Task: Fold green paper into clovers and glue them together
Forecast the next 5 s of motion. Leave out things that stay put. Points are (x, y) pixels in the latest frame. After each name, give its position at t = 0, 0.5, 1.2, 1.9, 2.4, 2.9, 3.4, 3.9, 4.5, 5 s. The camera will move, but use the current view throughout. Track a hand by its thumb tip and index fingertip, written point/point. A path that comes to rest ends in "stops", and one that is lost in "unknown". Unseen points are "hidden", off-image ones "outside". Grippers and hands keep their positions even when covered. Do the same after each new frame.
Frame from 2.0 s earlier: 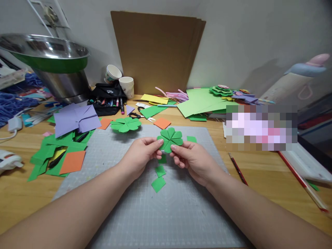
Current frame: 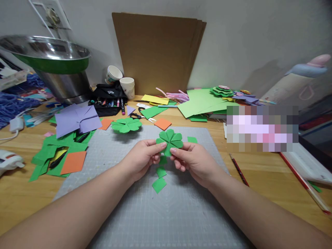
green paper clover: (170, 141) (170, 141) (168, 144) (169, 145) (169, 145) (168, 148) (169, 145) (171, 147) (168, 154) (169, 155)
left hand: (169, 145)/(166, 151) (169, 144)/(166, 151) (169, 146)/(161, 152) (169, 147)/(165, 153) (170, 147)/(167, 152) (170, 151)/(164, 157) (172, 148)/(168, 147) (176, 149)/(167, 144) (168, 145)/(167, 141) (169, 145)/(168, 143)
right hand: (168, 149)/(171, 157) (168, 150)/(172, 157) (176, 140)/(181, 145) (176, 142)/(182, 148) (174, 145)/(179, 152) (171, 147)/(178, 153) (169, 148)/(174, 156) (169, 149)/(175, 156) (166, 156)/(171, 163) (166, 156)/(171, 163)

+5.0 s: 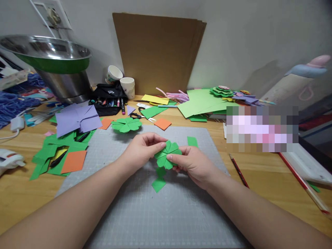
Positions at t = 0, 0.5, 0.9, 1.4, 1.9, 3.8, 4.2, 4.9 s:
green paper clover: (168, 154) (168, 155) (166, 161) (178, 162) (195, 200) (170, 152) stops
white hot glue gun: (10, 161) (10, 161) (10, 161) (10, 161) (10, 161) (78, 175) (127, 201) (131, 194)
left hand: (169, 145)/(168, 143) (170, 154)/(166, 152) (165, 161)/(163, 164) (171, 161)/(176, 162) (181, 189)/(185, 196) (64, 201)/(63, 185) (130, 200)/(127, 204) (134, 193)/(134, 194)
right hand: (165, 156)/(171, 162) (167, 159)/(175, 165) (167, 165)/(180, 169) (192, 128)/(180, 152) (189, 182)/(190, 192) (170, 149)/(173, 157) (170, 151)/(171, 158) (169, 152)/(171, 158)

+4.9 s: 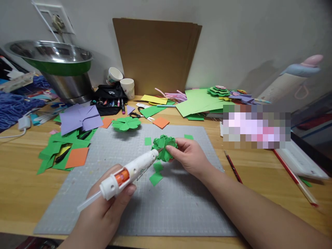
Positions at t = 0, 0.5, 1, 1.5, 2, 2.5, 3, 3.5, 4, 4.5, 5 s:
green paper clover: (164, 148) (164, 148) (165, 148) (165, 148) (166, 146) (171, 138) (175, 135) stops
white hot glue gun: (126, 176) (130, 177) (129, 176) (128, 174) (126, 176) (117, 184) (134, 182) (135, 181) (134, 181) (132, 179) (129, 176)
left hand: (131, 183)/(131, 185) (132, 183)/(130, 189) (132, 185)/(127, 192) (131, 182)/(128, 187) (130, 185)/(127, 192) (130, 187)/(128, 182) (136, 195)/(133, 201) (137, 194)/(135, 198) (138, 194)/(140, 194) (135, 191)/(134, 193) (133, 186)/(130, 194)
right hand: (164, 147)/(167, 154) (165, 147)/(166, 154) (165, 146)/(167, 154) (166, 147)/(168, 155) (167, 143)/(169, 152) (172, 136)/(171, 143) (176, 133)/(175, 139) stops

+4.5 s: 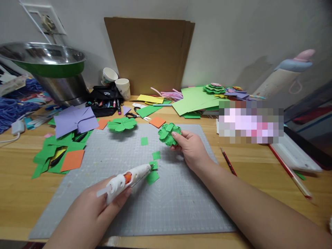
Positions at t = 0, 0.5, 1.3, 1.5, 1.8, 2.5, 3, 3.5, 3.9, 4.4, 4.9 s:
white hot glue gun: (128, 180) (125, 177) (98, 162) (93, 166) stops
left hand: (130, 193)/(130, 194) (128, 188)/(126, 195) (93, 170)/(92, 155) (122, 166)/(129, 155) (147, 163)/(150, 162) (145, 164)/(149, 161) (146, 169)/(148, 165) (143, 164)/(145, 168) (142, 162)/(142, 166) (148, 159)/(152, 164) (149, 161)/(151, 166)

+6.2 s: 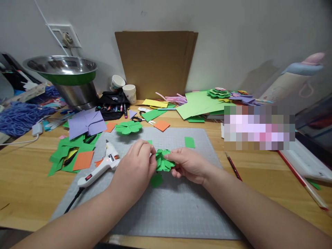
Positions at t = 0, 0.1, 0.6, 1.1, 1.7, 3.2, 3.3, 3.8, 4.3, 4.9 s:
green paper clover: (164, 160) (164, 160) (164, 159) (163, 157) (161, 158) (159, 156) (159, 156) (155, 156) (153, 154) (157, 157)
left hand: (151, 154)/(154, 155) (152, 156)/(155, 158) (157, 162)/(160, 166) (158, 150)/(154, 144) (163, 157)/(162, 158) (140, 141)/(138, 138) (131, 145)/(131, 145) (158, 152)/(161, 153) (157, 151)/(158, 152) (161, 153)/(159, 154)
right hand: (162, 156)/(169, 162) (161, 156)/(168, 162) (161, 155)/(168, 161) (160, 154)/(166, 160) (160, 156)/(161, 163) (159, 158)/(163, 163) (160, 156)/(164, 162) (170, 156)/(157, 152) (186, 135)/(185, 140) (160, 153)/(163, 155)

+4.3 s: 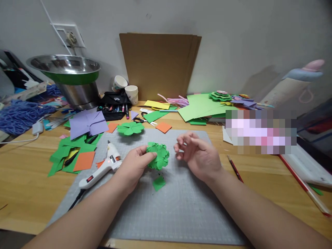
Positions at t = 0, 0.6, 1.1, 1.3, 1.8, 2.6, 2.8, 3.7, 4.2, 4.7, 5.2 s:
green paper clover: (157, 156) (161, 159) (163, 156) (163, 157) (165, 159) (165, 157) (167, 152) (169, 155) (166, 151) (170, 152) (160, 154)
left hand: (161, 153)/(162, 154) (165, 155)/(163, 156) (167, 157)/(165, 157) (166, 157)/(163, 156) (163, 154)/(162, 151) (170, 156)/(167, 155) (164, 148)/(164, 149) (165, 153)/(162, 154) (152, 157)/(162, 157) (154, 158)/(160, 155) (156, 148)/(163, 148)
right hand: (191, 138)/(190, 143) (164, 155)/(167, 157) (165, 154)/(166, 153) (163, 158)/(168, 163) (163, 157)/(166, 161) (164, 156)/(166, 160) (166, 151)/(166, 154) (164, 155)/(164, 157) (171, 158)/(176, 129) (164, 167)/(185, 126) (168, 159)/(170, 136)

